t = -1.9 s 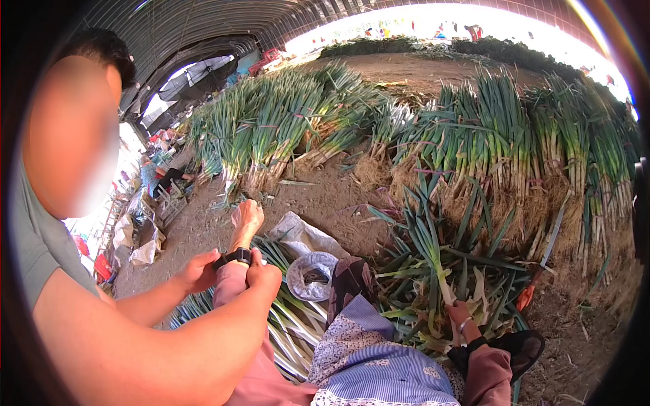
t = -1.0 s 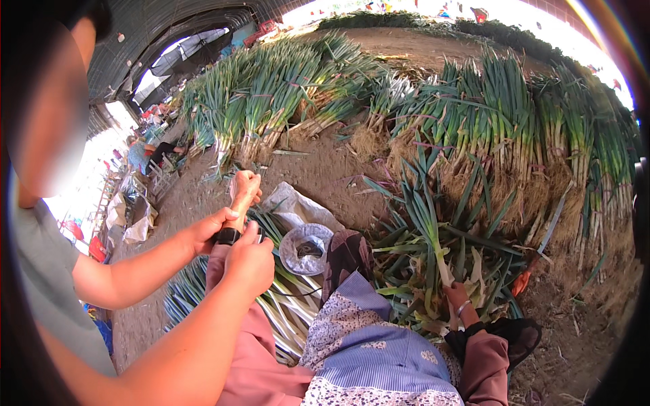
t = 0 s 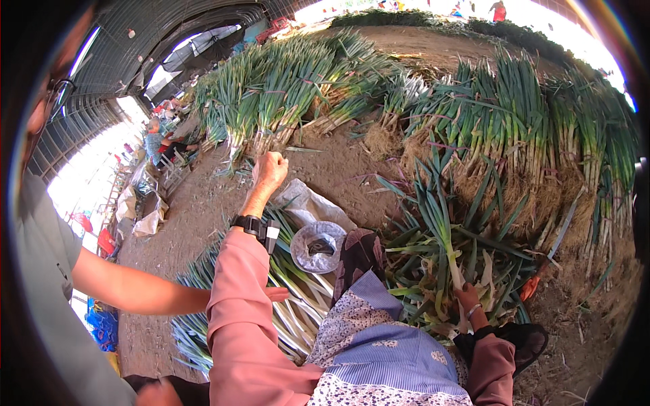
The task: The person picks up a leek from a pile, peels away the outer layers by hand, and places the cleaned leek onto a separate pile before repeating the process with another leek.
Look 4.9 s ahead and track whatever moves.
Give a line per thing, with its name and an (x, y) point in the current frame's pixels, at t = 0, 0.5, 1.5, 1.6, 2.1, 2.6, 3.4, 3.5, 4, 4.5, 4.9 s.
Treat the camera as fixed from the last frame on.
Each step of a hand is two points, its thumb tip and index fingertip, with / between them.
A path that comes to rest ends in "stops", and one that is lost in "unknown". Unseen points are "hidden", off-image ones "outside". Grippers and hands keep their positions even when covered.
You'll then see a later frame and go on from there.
thick leek with long white stalk: (449, 251) (446, 251) (420, 212) (412, 212) (419, 206) (419, 210) (426, 215) (427, 217) (420, 220) (424, 215) (429, 217)
left hand: (291, 161)/(287, 167) (293, 163)/(289, 168) (419, 210)/(418, 218) (413, 208)/(411, 216) (425, 206)/(424, 206) (423, 207)/(422, 208) (432, 213)/(431, 211) (431, 214)/(431, 212) (410, 192)/(429, 215) (412, 191)/(430, 217) (417, 194)/(433, 222)
right hand: (456, 290)/(460, 292) (453, 291)/(456, 290) (446, 288)/(452, 275) (444, 286)/(449, 271) (437, 245)/(448, 226) (481, 242)/(481, 238) (461, 256)/(465, 254) (464, 254)/(467, 253) (448, 263)/(445, 266) (428, 256)/(433, 252) (435, 251)/(430, 254)

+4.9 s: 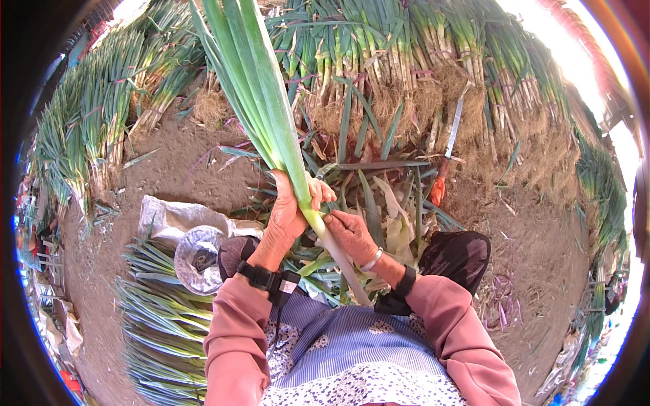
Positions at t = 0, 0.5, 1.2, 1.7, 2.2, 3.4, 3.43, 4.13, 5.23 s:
thick leek with long white stalk: (300, 188) (306, 191) (311, 181) (309, 172) (304, 174) (270, 155) (269, 155) (250, 173) (218, 166)
left hand: (272, 171)/(310, 196) (273, 178)/(321, 206) (313, 175)/(322, 163) (304, 167)/(309, 159) (298, 184)/(303, 171) (280, 163)/(289, 162) (277, 162)/(286, 161) (244, 155)/(244, 158) (212, 152)/(213, 158)
right hand: (326, 221)/(321, 224) (323, 251)/(321, 250) (344, 211)/(347, 218) (352, 221)/(357, 208) (351, 219)/(362, 204) (356, 221)/(346, 226) (352, 228)/(345, 230) (362, 220)/(343, 226) (358, 226)/(364, 219)

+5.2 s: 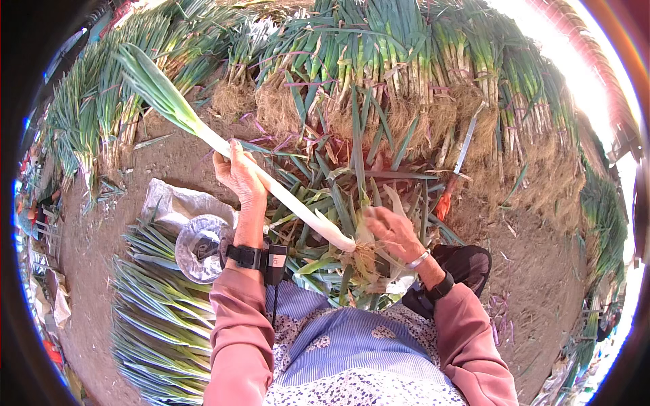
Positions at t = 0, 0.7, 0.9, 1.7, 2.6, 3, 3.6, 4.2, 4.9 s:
thick leek with long white stalk: (236, 155) (241, 157) (232, 159) (241, 158) (207, 175) (113, 269) hidden hidden hidden
left hand: (232, 141)/(232, 147) (231, 138)/(235, 144) (223, 144)/(225, 146) (238, 142)/(242, 145) (196, 161)/(196, 168) (103, 259)/(99, 271) (152, 320)/(149, 323) (266, 170)/(275, 163) unknown
right hand: (365, 229)/(371, 223) (350, 261)/(352, 259) (365, 226)/(373, 214) (339, 246)/(347, 237) (378, 234)/(379, 238) (410, 207)/(409, 219) (382, 234)/(385, 223) (426, 230)/(425, 203) (477, 223)/(476, 216)

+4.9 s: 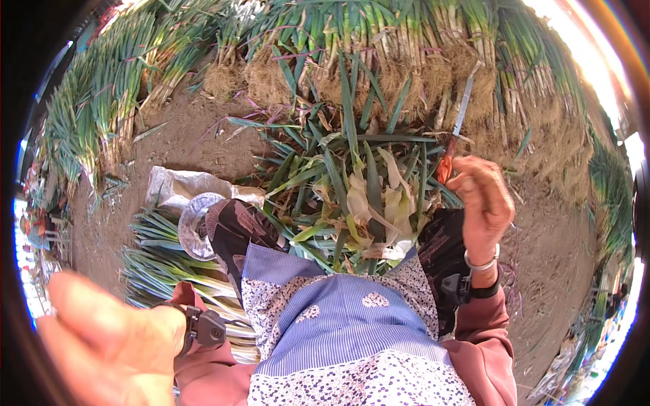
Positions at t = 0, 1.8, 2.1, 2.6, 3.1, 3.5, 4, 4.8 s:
right hand: (465, 176)/(463, 168) (376, 221)/(377, 216) (374, 223)/(375, 218) (372, 228)/(374, 223) (375, 227)/(375, 217) (420, 188)/(419, 176) (421, 125)/(414, 120) (408, 107)/(405, 107)

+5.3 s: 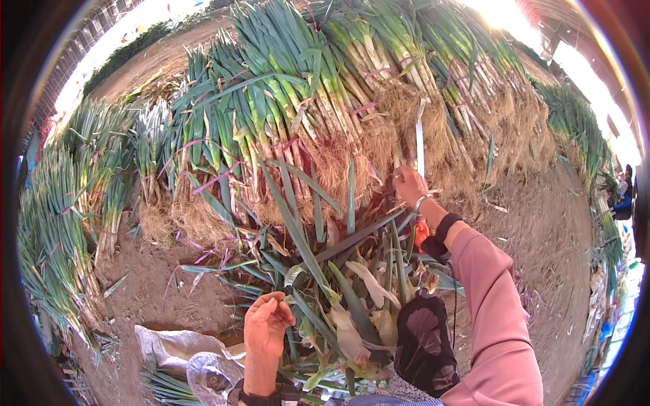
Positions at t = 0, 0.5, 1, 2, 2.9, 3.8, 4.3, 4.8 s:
slender leek with bent leaf: hidden hidden hidden (356, 190) (321, 210) (243, 322) (265, 318) (264, 330)
bunch of unpeeled leeks: (305, 83) (305, 83) (299, 88) (325, 155) (321, 146) stops
left hand: (272, 299)/(280, 295) (269, 305)/(277, 300) (261, 301)/(268, 297) (281, 307)/(289, 304) (282, 320)/(287, 314) (273, 342)/(277, 323) (288, 340)/(292, 324) (301, 331)/(303, 323)
right hand: (393, 178)/(395, 174) (345, 186)/(360, 173) (343, 175)/(345, 177) (346, 221)/(355, 214) (325, 243)/(330, 238) (322, 350)/(321, 336) (332, 352)/(331, 338) (328, 364)/(327, 366)

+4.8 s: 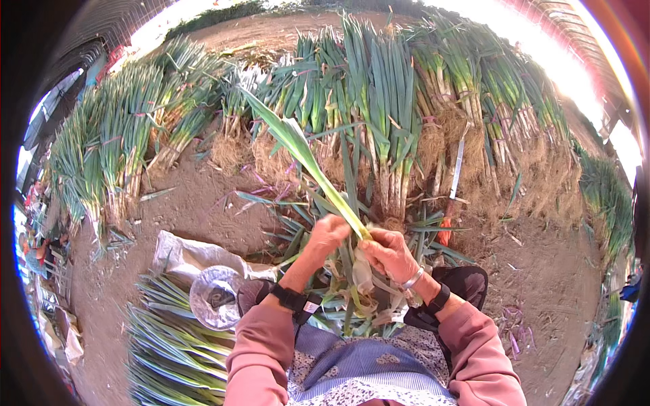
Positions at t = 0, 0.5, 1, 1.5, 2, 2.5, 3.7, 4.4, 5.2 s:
slender leek with bent leaf: (333, 195) (312, 195) (313, 202) (281, 191) (304, 199) (282, 197) (298, 197) (340, 211) (318, 210)
left hand: (347, 225)/(349, 226) (326, 194)/(324, 197) (325, 200)/(323, 202) (300, 193)/(300, 188) (320, 196)/(318, 199) (299, 194)/(296, 195) (292, 195)/(291, 191) (348, 220)/(349, 211) (327, 216)/(329, 212)
right hand: (366, 240)/(362, 248) (362, 232)/(363, 224) (366, 226)/(367, 223) (416, 212)/(418, 199) (357, 233)/(362, 222) (383, 227)/(384, 224) (355, 237)/(363, 223) (352, 237)/(362, 227) (351, 248)/(351, 244)

